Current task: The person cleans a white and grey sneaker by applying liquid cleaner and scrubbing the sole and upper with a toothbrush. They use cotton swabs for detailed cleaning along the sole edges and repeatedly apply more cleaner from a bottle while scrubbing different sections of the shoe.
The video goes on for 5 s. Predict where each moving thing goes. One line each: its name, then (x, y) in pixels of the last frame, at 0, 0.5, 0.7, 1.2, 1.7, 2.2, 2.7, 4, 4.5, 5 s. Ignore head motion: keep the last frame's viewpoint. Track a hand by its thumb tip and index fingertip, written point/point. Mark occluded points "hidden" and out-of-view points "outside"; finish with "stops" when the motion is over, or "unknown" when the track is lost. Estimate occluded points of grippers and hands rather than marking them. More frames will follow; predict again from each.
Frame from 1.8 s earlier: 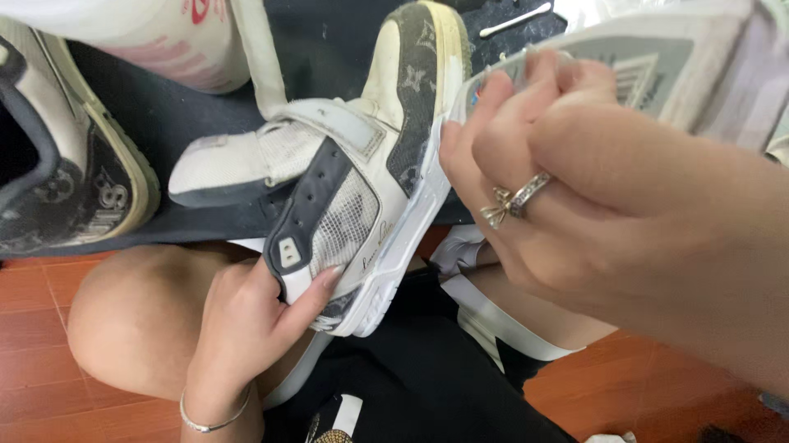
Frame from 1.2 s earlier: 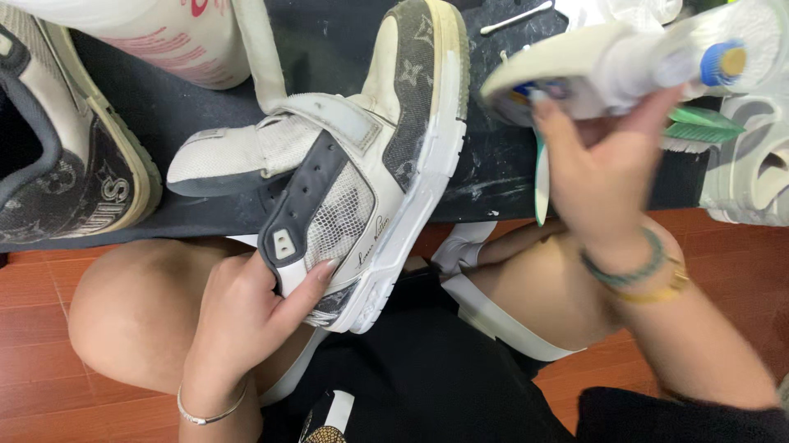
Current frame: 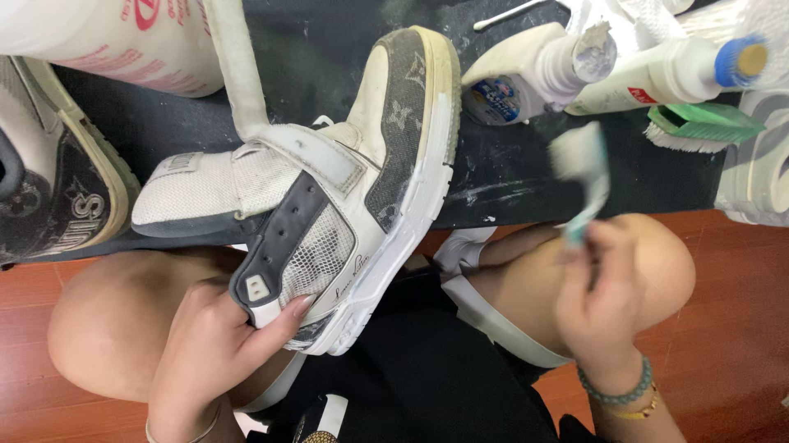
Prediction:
white and grey sneaker: (333, 203) (329, 202) (331, 214) (326, 211) (340, 210) (349, 211) (339, 213) (320, 209) (330, 220) (328, 227)
teal and white toothbrush: (587, 203) (485, 153) (477, 230) (425, 294) (439, 298) (423, 337) (427, 330) (465, 289) (469, 295) (469, 300)
left hand: (303, 304)/(284, 304) (298, 302)/(279, 304) (290, 307)/(268, 310) (282, 301)/(265, 309) (298, 304)/(270, 319) (314, 300)/(267, 330) (304, 298)/(288, 312) (355, 277)/(365, 288) (367, 276)/(372, 284) (370, 280)/(367, 283)
right hand: (572, 241)/(576, 225) (513, 183)/(505, 163) (506, 233)/(492, 213) (471, 292)/(454, 269) (467, 304)/(455, 283) (441, 355)/(421, 345) (456, 335)/(441, 317) (486, 319)/(482, 299) (485, 323)/(483, 309) (475, 313)/(472, 300)

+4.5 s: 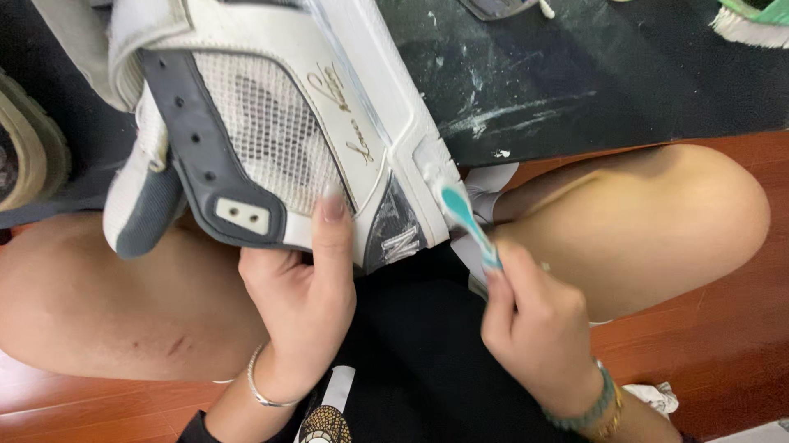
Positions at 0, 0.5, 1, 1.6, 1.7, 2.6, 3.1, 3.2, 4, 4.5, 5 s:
white and grey sneaker: (284, 123) (287, 139) (273, 132) (246, 100) (239, 95) (260, 103) (278, 116) (282, 114) (263, 99) (308, 147) (300, 130)
white shoe cleaner bottle: (499, 7) (499, 7) (499, 7) (499, 7) (499, 7) (499, 7) (499, 7) (499, 7) outside outside outside
teal and white toothbrush: (475, 231) (475, 241) (451, 227) (423, 220) (424, 210) (443, 222) (574, 76) (585, 55) outside stops
left hand: (336, 197)/(347, 212) (344, 207)/(346, 217) (349, 227)/(333, 219) (266, 202)/(294, 200) (271, 194)/(296, 201) (240, 213)/(279, 251) (323, 227)/(310, 236) (324, 237)/(306, 245) (233, 195)/(214, 147) (229, 217)/(212, 208) (225, 203)/(210, 187)
right hand: (495, 267)/(492, 249) (484, 261)/(480, 246) (457, 240)/(454, 224) (438, 236)/(438, 220) (443, 220)/(444, 206) (461, 227)/(454, 224) (594, 136)/(606, 90) (608, 127)/(634, 63) outside outside (611, 9)/(611, 23)

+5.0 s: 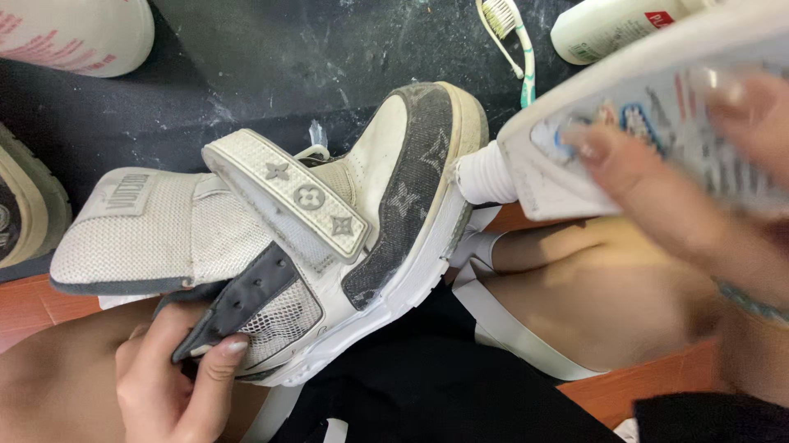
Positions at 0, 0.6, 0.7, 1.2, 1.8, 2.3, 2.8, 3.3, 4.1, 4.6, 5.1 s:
white and grey sneaker: (308, 246) (309, 250) (309, 250) (316, 252) (315, 260) (316, 260) (313, 259) (316, 258) (303, 249) (309, 246) (305, 257)
white shoe cleaner bottle: (641, 129) (639, 96) (643, 97) (631, 74) (681, 203) (695, 320) (691, 323) (674, 291) (674, 360) (651, 61) (697, 76)
left hand: (244, 334)/(227, 316) (240, 335)/(221, 331) (239, 337)/(219, 335) (247, 330)/(226, 333) (254, 330)/(231, 338) (255, 332)/(231, 339) (250, 332)/(226, 340) (247, 326)/(226, 339) (240, 317)/(221, 332) (249, 319)/(228, 329) (252, 332)/(230, 338)
right hand: (592, 144)/(592, 141) (602, 114)/(587, 97) (602, 105)/(586, 89) (596, 155)/(685, 69) (554, 247)/(594, 119) (583, 316)/(612, 200) (567, 341)/(627, 211) (581, 318)/(609, 213) (596, 422)/(602, 283) (633, 88)/(657, 26) (733, 77)/(711, 35)

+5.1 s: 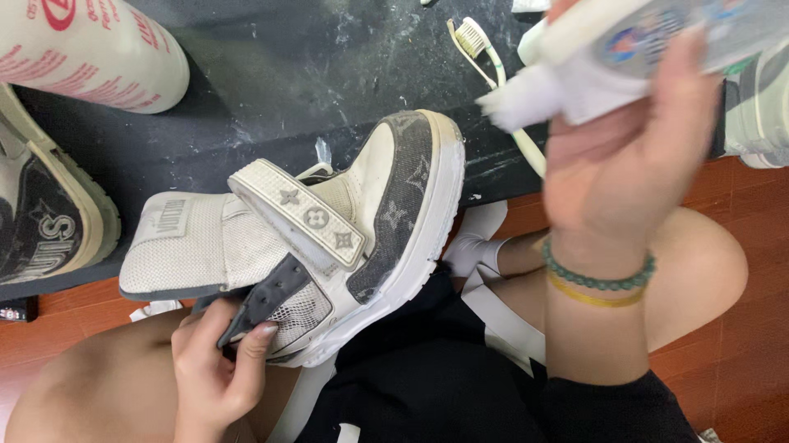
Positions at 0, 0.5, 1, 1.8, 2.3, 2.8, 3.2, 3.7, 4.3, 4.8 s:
white and grey sneaker: (314, 252) (315, 256) (310, 265) (312, 259) (313, 270) (306, 262) (301, 261) (299, 264) (287, 280) (278, 269)
white shoe cleaner bottle: (629, 55) (589, 63) (611, 105) (610, 108) (513, 50) (431, 32) outside (387, 3) stops
teal and white toothbrush: (503, 84) (503, 84) (503, 84) (503, 84) hidden hidden hidden hidden (513, 97) (484, 202)
left hand: (269, 320)/(249, 326) (275, 328)/(256, 337) (265, 333)/(249, 340) (266, 328)/(248, 328) (272, 340)/(256, 332) (269, 335)/(256, 330) (267, 335)/(252, 332) (264, 338)/(246, 330) (254, 348)/(231, 335) (244, 350)/(204, 342)
right hand: (658, 53)/(638, 20) (573, 75)/outside (559, 162)/(640, 39) (639, 155)/(581, 73) (537, 48)/outside (478, 7)/outside outside outside (521, 121)/(539, 116) (516, 220)/(502, 176)

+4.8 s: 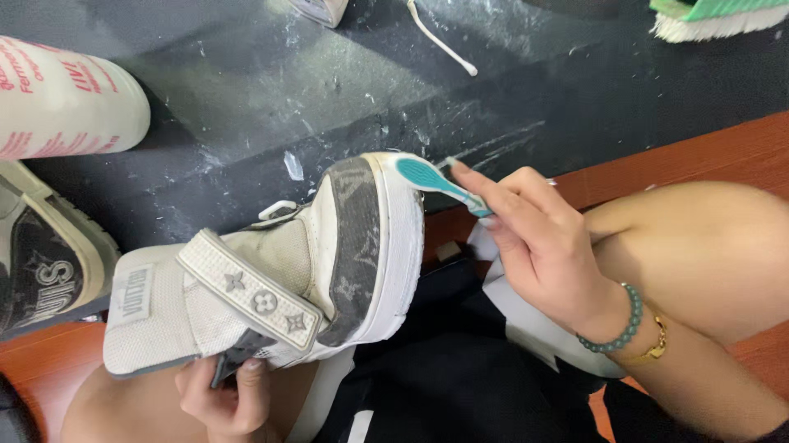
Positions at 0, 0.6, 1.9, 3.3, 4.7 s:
white and grey sneaker: (277, 277) (270, 262) (278, 262) (270, 277) (310, 266)
teal and white toothbrush: (462, 194) (450, 178) (434, 247) (422, 337) (442, 356)
left hand: (250, 358)/(210, 353) (243, 339)/(221, 323) (203, 292)/(193, 272) (222, 297)/(211, 266) (313, 351)/(299, 374)
right hand: (490, 213)/(464, 168) (486, 218)/(462, 187) (469, 261)/(446, 237) (456, 339)/(427, 317) (462, 368)/(448, 344)

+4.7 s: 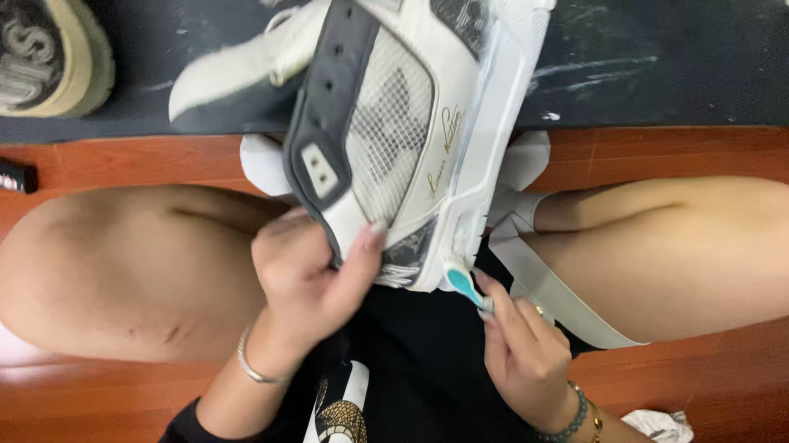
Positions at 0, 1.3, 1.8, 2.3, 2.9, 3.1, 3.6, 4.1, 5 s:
white and grey sneaker: (401, 129) (387, 140) (398, 142) (365, 144) (356, 123) (352, 116) (319, 101) (297, 104) (337, 157)
teal and white toothbrush: (475, 293) (501, 285) (508, 293) (773, 124) outside outside stops
left hand: (376, 226)/(350, 252) (399, 235)/(383, 283) (348, 214)/(377, 255) (327, 253)/(350, 281) (331, 258)/(305, 282) (326, 251)/(290, 255) (214, 233)/(188, 199) (147, 219)/(178, 170) (235, 279)/(274, 228)
right hand: (493, 310)/(489, 278) (502, 299)/(507, 279) (529, 288)/(536, 265) (690, 169)/(699, 141) outside outside unknown

